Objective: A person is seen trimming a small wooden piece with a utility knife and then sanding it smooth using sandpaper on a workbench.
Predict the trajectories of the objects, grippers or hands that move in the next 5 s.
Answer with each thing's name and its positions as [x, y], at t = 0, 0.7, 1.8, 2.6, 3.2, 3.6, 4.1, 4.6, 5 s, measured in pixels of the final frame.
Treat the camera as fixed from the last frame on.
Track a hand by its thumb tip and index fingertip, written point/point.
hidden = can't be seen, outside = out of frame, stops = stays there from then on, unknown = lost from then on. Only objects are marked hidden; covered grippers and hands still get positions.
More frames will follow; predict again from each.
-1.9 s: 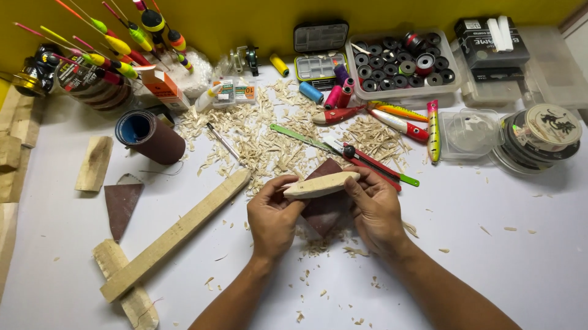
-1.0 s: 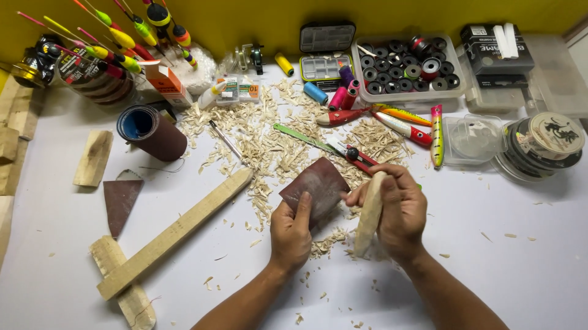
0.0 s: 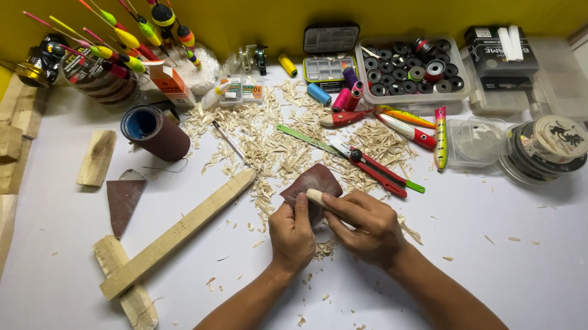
small carved wooden piece: [327, 204] [320, 202] [317, 214] [325, 198] [326, 197] [326, 195] [318, 218] [323, 207] [328, 199]
square maroon sandpaper piece: [311, 188] [309, 185] [310, 184] [309, 183] [310, 185] [307, 184] [311, 184] [311, 179] [306, 176]
left hand: [300, 196]/[314, 219] [296, 191]/[308, 215] [292, 190]/[302, 215] [293, 191]/[308, 212] [300, 191]/[303, 223] [296, 190]/[298, 223] [297, 189]/[297, 224] [306, 191]/[311, 205] [312, 188]/[307, 189]
right hand: [325, 206]/[321, 198] [323, 211]/[319, 199] [322, 216]/[316, 205] [329, 206]/[324, 197] [326, 214]/[325, 198] [327, 208]/[328, 192] [316, 224]/[314, 211] [322, 214]/[324, 196] [537, 266]/[559, 201]

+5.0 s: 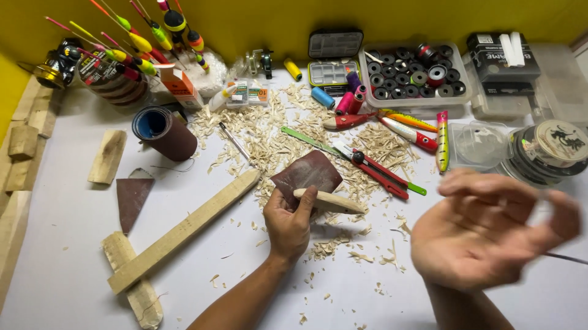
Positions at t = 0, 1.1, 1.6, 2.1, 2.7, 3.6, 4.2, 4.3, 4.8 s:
small carved wooden piece: [329, 201] [325, 199] [310, 202] [327, 202] [326, 195] [327, 206] [336, 187] [323, 207] [324, 207]
square maroon sandpaper piece: [308, 178] [303, 176] [289, 180] [305, 181] [309, 176] [316, 179] stops
left hand: [314, 190]/[309, 191] [314, 187]/[304, 188] [303, 189]/[293, 192] [311, 188]/[308, 190] [297, 183]/[302, 208] [294, 185]/[309, 199] stops
right hand: [527, 262]/[548, 200] [458, 215]/[483, 220] unknown

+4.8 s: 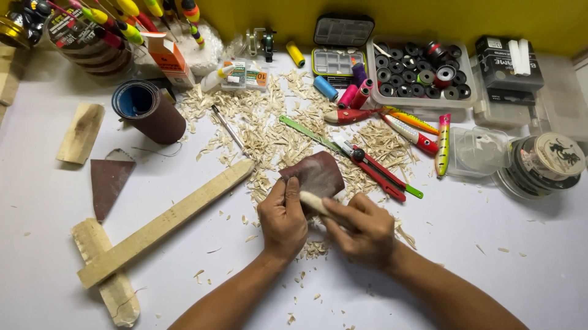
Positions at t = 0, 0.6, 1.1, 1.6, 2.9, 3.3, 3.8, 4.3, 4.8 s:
small carved wooden piece: [320, 206] [337, 185] [339, 187] [335, 187] [330, 195] [330, 193] [331, 192] stops
left hand: [292, 182]/[307, 196] [290, 183]/[306, 195] [294, 181]/[308, 198] [288, 181]/[304, 197] [285, 183]/[297, 198] [288, 183]/[304, 196] [288, 183]/[303, 200] [290, 181]/[292, 208] [282, 185]/[297, 199]
right hand: [329, 210]/[328, 196] [334, 197]/[335, 182] [335, 201]/[336, 187] [330, 202]/[331, 189] [333, 205]/[334, 190] [332, 210]/[331, 197] stops

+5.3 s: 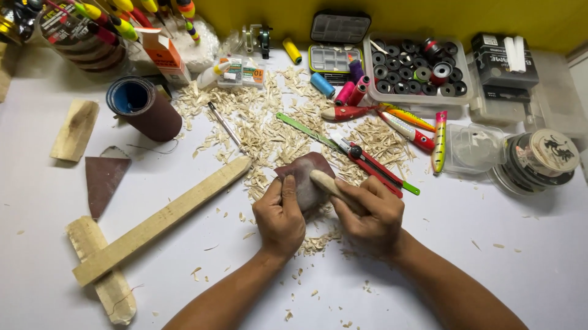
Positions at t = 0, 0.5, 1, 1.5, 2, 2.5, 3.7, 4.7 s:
small carved wooden piece: [334, 189] [335, 187] [332, 190] [335, 187] [335, 185] [317, 204] [317, 201] [317, 199]
right hand: [333, 204]/[332, 190] [334, 200]/[334, 186] [333, 200]/[333, 187] [336, 195]/[337, 181] [334, 199]/[334, 187] [322, 212]/[318, 200] [321, 207]/[316, 193] [322, 207]/[317, 191]

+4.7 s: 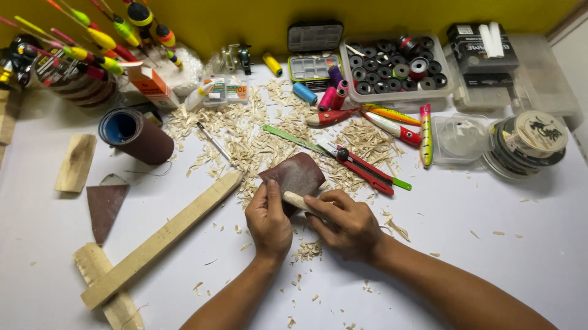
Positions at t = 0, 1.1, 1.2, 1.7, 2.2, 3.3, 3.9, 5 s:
small carved wooden piece: [304, 204] [314, 192] [317, 192] [316, 194] [314, 191] [319, 199] [336, 179] [360, 108]
square maroon sandpaper piece: [294, 179] [291, 176] [291, 178] [293, 177] [296, 176] [290, 170] [298, 161] [321, 79]
left hand: [270, 184]/[289, 197] [272, 182]/[286, 201] [273, 180]/[278, 207] [282, 182]/[288, 193] [308, 191]/[296, 173] [298, 192]/[289, 169] [278, 161]/[292, 150] [296, 76]/[318, 71]
right hand: [311, 212]/[303, 197] [313, 199]/[314, 183] [316, 199]/[320, 183] [318, 200]/[321, 183] [318, 202]/[319, 189] [315, 206]/[322, 186] [332, 191]/[340, 173] [362, 126]/[376, 113]

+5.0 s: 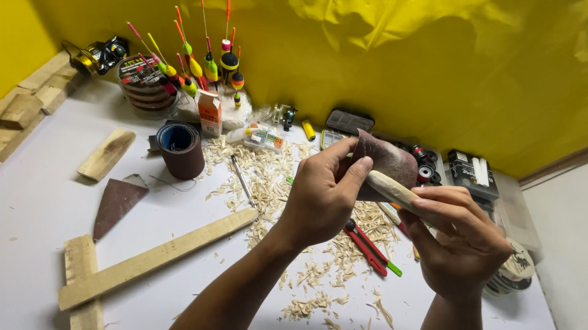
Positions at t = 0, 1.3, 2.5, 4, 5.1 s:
small carved wooden piece: [401, 196] [431, 214] [430, 212] [421, 221] [415, 225]
square maroon sandpaper piece: [384, 168] [412, 190] [425, 188] [423, 191] [423, 184]
left hand: [368, 160]/[381, 161] [375, 215]/[416, 151] [392, 216]/[424, 164] [382, 218]/[422, 166] [377, 214]/[417, 160]
right hand: [397, 210]/[413, 204] [422, 222]/[438, 214] [421, 224]/[438, 216] [420, 236]/[431, 224] [414, 233]/[431, 225]

